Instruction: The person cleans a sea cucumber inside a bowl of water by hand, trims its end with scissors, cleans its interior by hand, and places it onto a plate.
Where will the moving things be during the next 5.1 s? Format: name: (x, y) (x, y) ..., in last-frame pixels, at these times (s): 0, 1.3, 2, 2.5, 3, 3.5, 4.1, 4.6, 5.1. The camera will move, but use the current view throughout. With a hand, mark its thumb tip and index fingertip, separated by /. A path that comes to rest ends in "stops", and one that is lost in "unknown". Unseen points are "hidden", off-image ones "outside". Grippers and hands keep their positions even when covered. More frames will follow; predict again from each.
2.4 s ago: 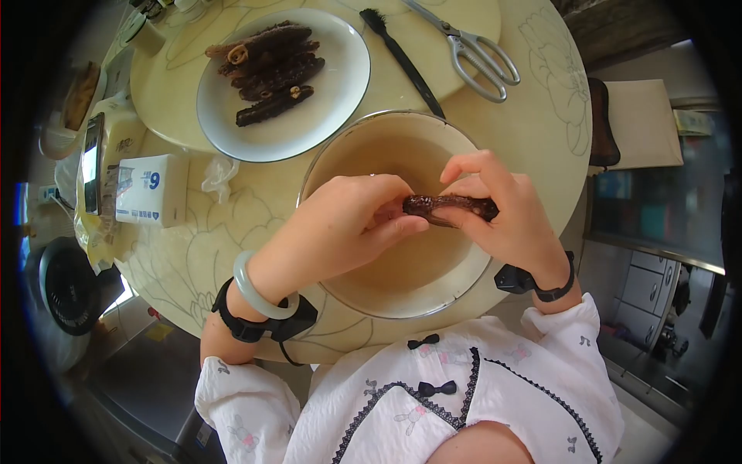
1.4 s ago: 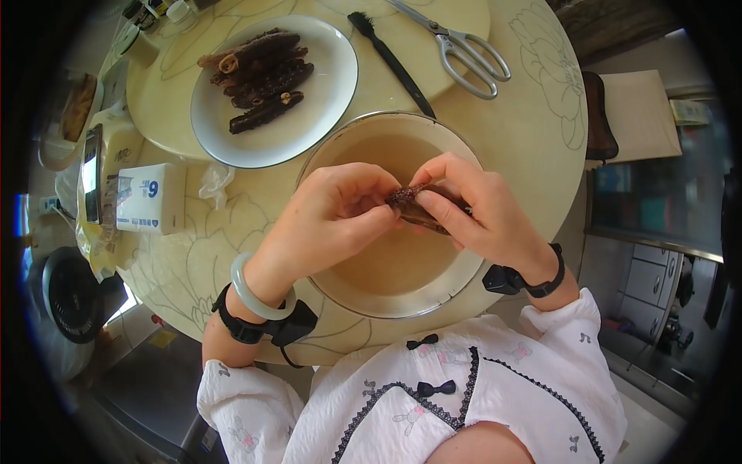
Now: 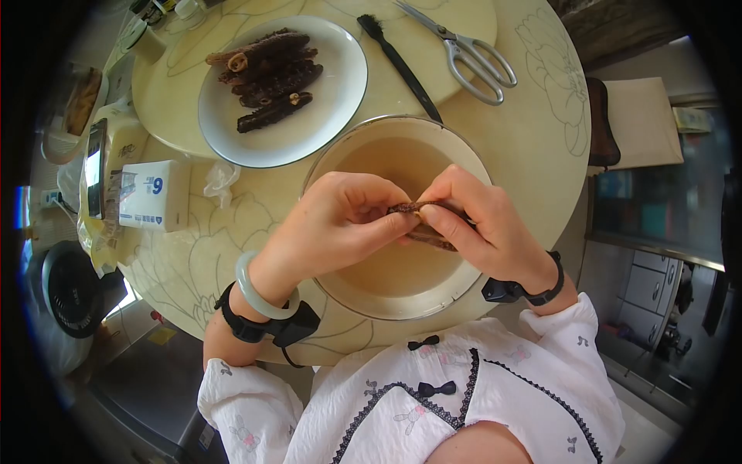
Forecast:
dark brown sea cucumber: (431, 222) (420, 211) (435, 211) (433, 216) (437, 209) (422, 215) (407, 227) (443, 216) (449, 214)
left hand: (406, 220)/(410, 212) (383, 213)/(380, 197) (398, 214)/(403, 200) (392, 209)/(404, 197) (397, 208)/(409, 197) (372, 214)/(386, 198) (380, 224)/(386, 207) (412, 206)/(404, 212) (407, 205)/(397, 206)
right hand: (428, 207)/(429, 203) (422, 211)/(424, 202) (430, 201)/(428, 191) (425, 213)/(430, 202) (430, 209)/(425, 194) (423, 225)/(419, 203) (421, 219)/(425, 220) (428, 232)/(428, 207) (430, 228)/(433, 215)

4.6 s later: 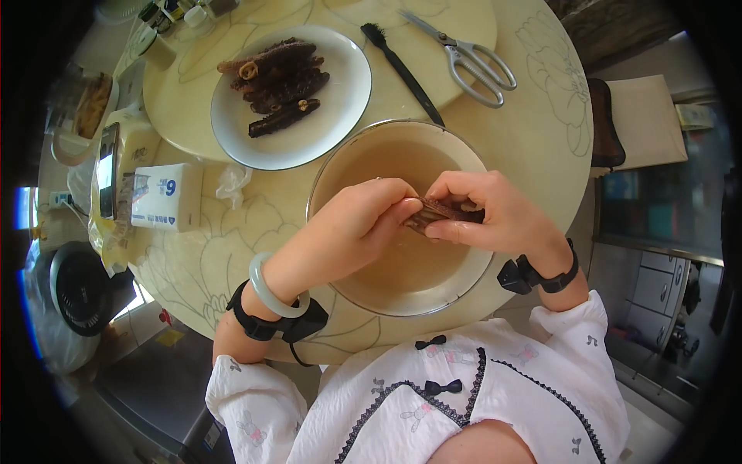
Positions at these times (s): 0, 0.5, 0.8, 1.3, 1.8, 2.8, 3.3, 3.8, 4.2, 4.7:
left hand: (415, 205)/(409, 211) (411, 204)/(402, 206) (415, 207)/(408, 201) (398, 207)/(393, 203) (390, 219)/(389, 214) (407, 212)/(409, 200) (407, 217)/(409, 210) (407, 212)/(405, 208) stops
right hand: (432, 230)/(431, 206) (433, 226)/(436, 214) (431, 222)/(435, 214) (433, 211)/(437, 212) (430, 203)/(434, 205) (428, 208)/(425, 205) (428, 216)/(431, 214) (422, 216)/(429, 211) (416, 219)/(431, 213) (425, 221)/(431, 210)

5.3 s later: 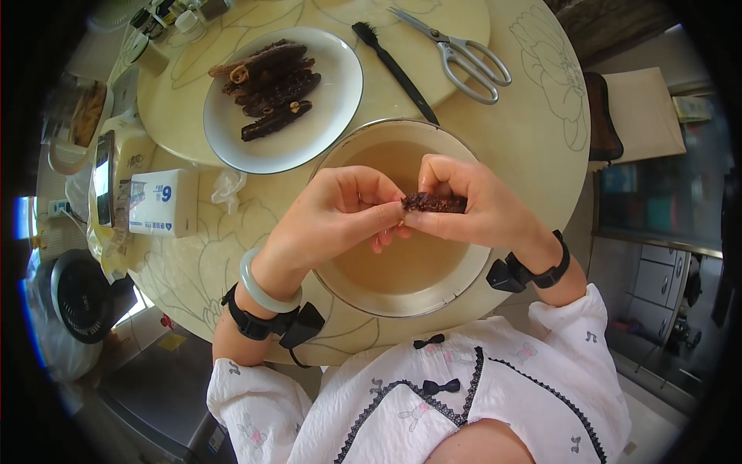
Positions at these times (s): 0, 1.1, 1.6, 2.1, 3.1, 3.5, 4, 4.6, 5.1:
dark brown sea cucumber: (435, 204) (418, 211) (434, 201) (433, 198) (430, 204) (433, 203) (435, 205) (423, 209) (425, 213)
left hand: (402, 204)/(400, 205) (377, 219)/(382, 201) (401, 204)/(399, 198) (394, 199)/(399, 196) (400, 210)/(405, 209) (400, 210)/(407, 208) (403, 211)/(406, 212) stops
right hand: (409, 218)/(429, 206) (412, 217)/(423, 198) (426, 210)/(422, 200) (426, 201)/(418, 203) (423, 210)/(423, 212) (422, 209)/(427, 214) (413, 215)/(426, 215) (429, 203)/(428, 210) (424, 209)/(427, 208)

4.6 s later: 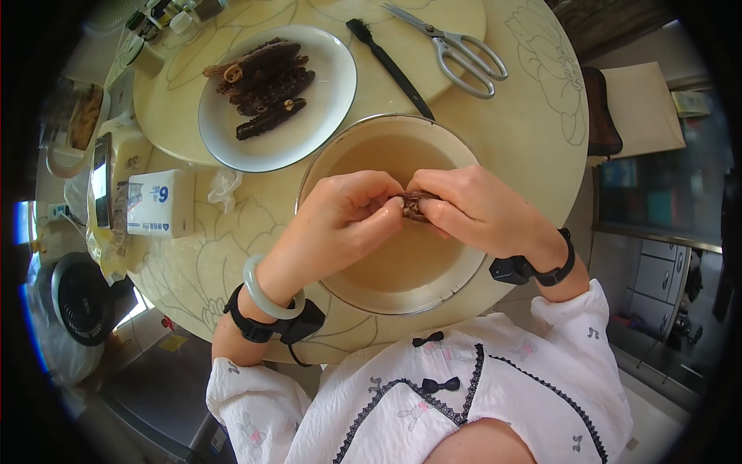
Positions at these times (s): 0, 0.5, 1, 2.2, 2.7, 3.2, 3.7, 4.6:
dark brown sea cucumber: (419, 205) (420, 209) (417, 212) (398, 202) (417, 202) (417, 210) (410, 203) (409, 202)
left hand: (397, 204)/(400, 209) (398, 205)/(398, 209) (398, 206)/(400, 208) (360, 217)/(370, 206) (389, 221)/(388, 193) (397, 209)/(395, 197) (387, 197)/(387, 189) (388, 194)/(393, 191)
right hand: (424, 199)/(423, 206) (419, 205)/(422, 204) (419, 202)/(426, 206) (414, 205)/(418, 198) (418, 205)/(420, 191) (418, 195)/(413, 201) (415, 197)/(412, 188) (425, 194)/(413, 187)

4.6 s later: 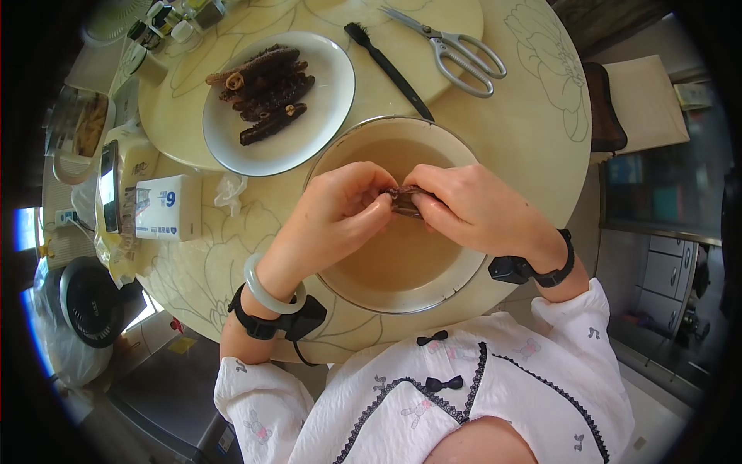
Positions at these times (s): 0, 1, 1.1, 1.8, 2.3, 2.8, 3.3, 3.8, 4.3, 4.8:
left hand: (388, 195)/(393, 191) (360, 214)/(367, 204) (363, 216)/(367, 206) (395, 201)/(394, 193) (387, 198)/(391, 192) (389, 198)/(389, 194) (385, 194)/(392, 196) (385, 203)/(386, 190) (370, 207)/(396, 165) (391, 206)/(396, 162)
right hand: (424, 194)/(413, 187) (420, 211)/(425, 203) (418, 197)/(424, 191) (423, 196)/(428, 187) (421, 197)/(421, 188) (415, 196)/(414, 189) (422, 196)/(413, 194) (413, 200)/(416, 192) (407, 208)/(413, 199) (418, 191)/(416, 186)

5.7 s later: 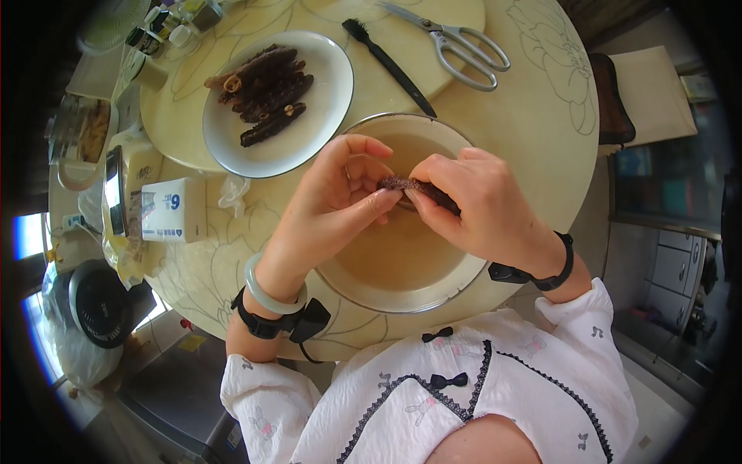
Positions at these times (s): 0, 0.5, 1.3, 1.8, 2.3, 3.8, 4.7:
dark brown sea cucumber: (417, 191) (412, 191) (412, 209) (416, 212) (406, 211) (414, 203) (422, 213)
left hand: (393, 194)/(386, 150) (384, 195)/(379, 147) (388, 213)/(399, 169) (388, 217)/(399, 173) (359, 213)/(379, 174) (391, 201)/(393, 189) (405, 217)/(412, 199)
right hand: (414, 192)/(425, 185) (409, 187)/(417, 181) (422, 217)/(414, 200) (425, 219)/(417, 205) (426, 216)/(420, 201) (438, 185)/(427, 182) (429, 206)/(419, 179)

